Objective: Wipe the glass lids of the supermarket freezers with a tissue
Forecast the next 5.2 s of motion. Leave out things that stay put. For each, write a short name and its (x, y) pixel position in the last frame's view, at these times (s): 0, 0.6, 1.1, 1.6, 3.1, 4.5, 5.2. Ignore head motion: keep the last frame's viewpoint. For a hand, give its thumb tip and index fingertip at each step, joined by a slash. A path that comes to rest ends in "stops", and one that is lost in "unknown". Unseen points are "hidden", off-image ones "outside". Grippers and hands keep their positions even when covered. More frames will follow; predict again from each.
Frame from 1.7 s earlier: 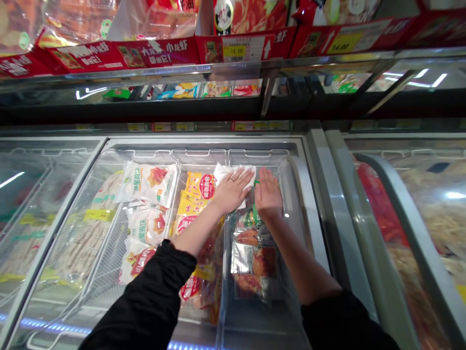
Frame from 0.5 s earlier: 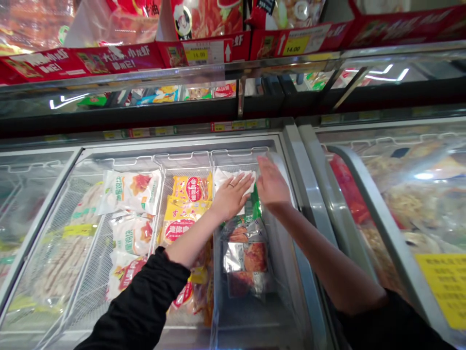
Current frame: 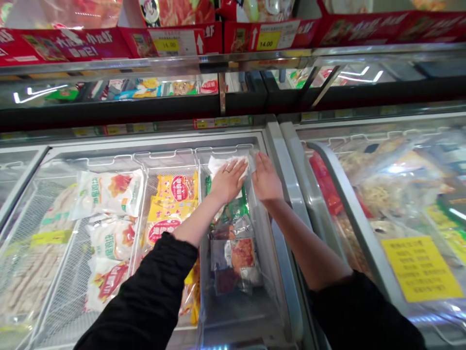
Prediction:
white tissue: (226, 172) (229, 165) (233, 186) (239, 222) (221, 262) (235, 289) (220, 304)
left hand: (242, 177)/(246, 163) (244, 171)/(248, 158) (249, 191)/(253, 177) (256, 233)/(261, 213) (243, 268)/(247, 243) (254, 315)/(264, 284) (249, 319)/(240, 283)
right hand: (257, 171)/(253, 153) (255, 171)/(251, 152) (258, 170)/(252, 153) (272, 234)/(266, 208) (269, 237)/(260, 210) (264, 264)/(260, 232) (268, 286)/(265, 249)

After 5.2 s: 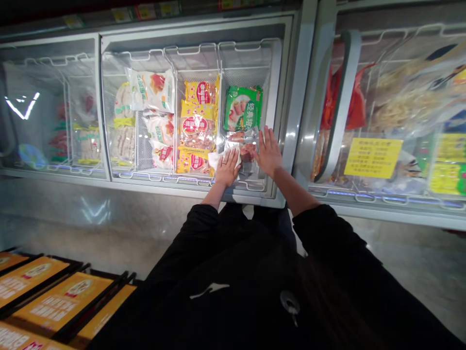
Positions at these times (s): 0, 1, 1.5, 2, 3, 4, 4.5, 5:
white tissue: (225, 159) (233, 174) (238, 181) (244, 193) (257, 199) (265, 182) (276, 160) (278, 147)
left hand: (240, 167)/(239, 154) (248, 181)/(247, 167) (250, 190)/(251, 176) (254, 198)/(255, 185) (267, 206)/(269, 193) (279, 182)/(274, 169) (279, 163)/(274, 148) (279, 149)/(275, 135)
right hand: (254, 150)/(259, 131) (260, 164)/(262, 146) (274, 184)/(275, 168) (276, 189)/(275, 173) (273, 199)/(270, 184) (286, 163)/(282, 147) (287, 143)/(291, 122) (287, 142)/(291, 121)

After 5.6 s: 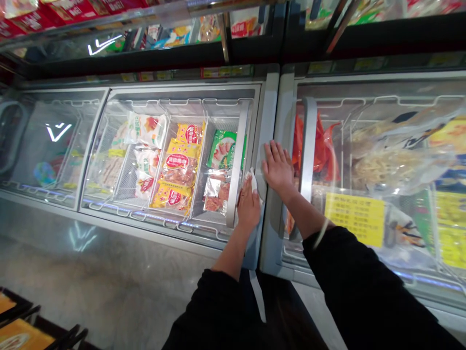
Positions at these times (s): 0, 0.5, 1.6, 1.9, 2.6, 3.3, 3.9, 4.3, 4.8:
white tissue: (252, 186) (253, 163) (257, 139) (258, 137) (260, 107) (263, 108) (261, 108) (265, 95) (249, 118)
left hand: (254, 189)/(251, 175) (256, 167)/(254, 155) (256, 141)/(258, 131) (255, 137)/(256, 127) (257, 106)/(256, 100) (259, 103)/(259, 97) (261, 106)/(259, 100) (261, 102)/(267, 89) (242, 130)/(258, 121)
right hand: (264, 160)/(266, 143) (264, 160)/(264, 144) (267, 161)/(265, 145) (267, 150)/(262, 134) (269, 136)/(271, 121) stops

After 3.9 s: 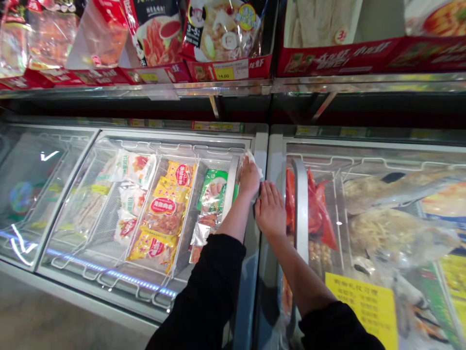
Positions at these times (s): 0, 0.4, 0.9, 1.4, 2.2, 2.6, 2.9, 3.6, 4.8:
white tissue: (251, 163) (255, 154) (238, 177) (240, 168) (230, 223) (233, 189) (226, 259) (213, 326) (249, 331)
left hand: (251, 163)/(249, 154) (250, 162)/(257, 149) (231, 189)/(247, 180) (232, 171)/(244, 161) (224, 234)/(233, 212) (228, 202)/(240, 182) (219, 266)/(232, 242) outside/(224, 318) outside/(212, 318)
right hand: (259, 199)/(260, 183) (259, 199)/(260, 181) (259, 199)/(260, 181) (259, 198)/(261, 182) (259, 199)/(261, 181) (259, 198)/(262, 182) (258, 202)/(261, 185) (252, 335)/(254, 301) (249, 342)/(244, 313)

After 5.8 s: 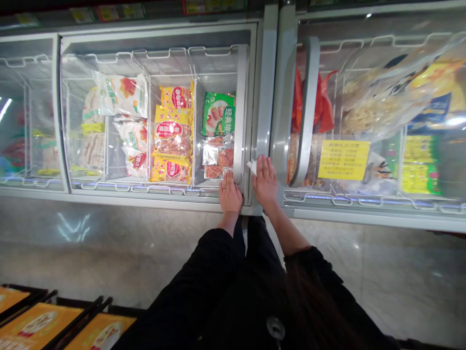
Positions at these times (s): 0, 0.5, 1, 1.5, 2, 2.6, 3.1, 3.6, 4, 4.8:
white tissue: (255, 167) (256, 162) (257, 157) (256, 151) (256, 141) (260, 117) (260, 110) (260, 112) (261, 100) (262, 45)
left hand: (236, 187)/(231, 171) (230, 172)/(230, 155) (231, 135)/(231, 120) (231, 137)/(231, 120) (231, 138)/(231, 120) (228, 139)/(230, 121) (228, 136)/(230, 120) (230, 99)/(231, 81) stops
right hand: (255, 175)/(257, 159) (256, 168)/(258, 152) (257, 161)/(260, 144) (257, 155)/(257, 136) (258, 145)/(255, 127) (261, 120)/(261, 105) (261, 113)/(261, 97) (262, 114)/(262, 98) (261, 102)/(263, 86) (261, 57)/(264, 41)

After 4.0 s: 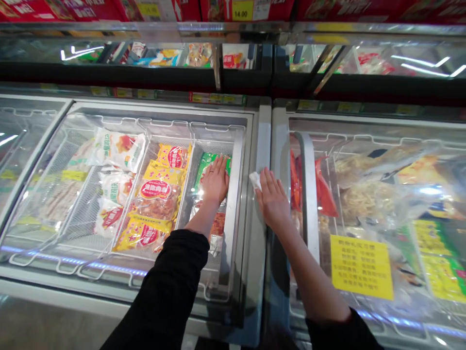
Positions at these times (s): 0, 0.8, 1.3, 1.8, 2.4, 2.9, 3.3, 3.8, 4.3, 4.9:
white tissue: (257, 181) (258, 132) (259, 129) (259, 124) (264, 133) (269, 132) (276, 139) (280, 168) (276, 179) (268, 186)
right hand: (258, 184)/(259, 167) (258, 142)/(260, 129) (259, 136)/(261, 124) (258, 133)/(259, 121) (262, 143)/(267, 131) (264, 141)/(268, 128) (273, 148)/(278, 135) (275, 172)/(282, 157) (272, 185)/(279, 167) (263, 195)/(272, 175)

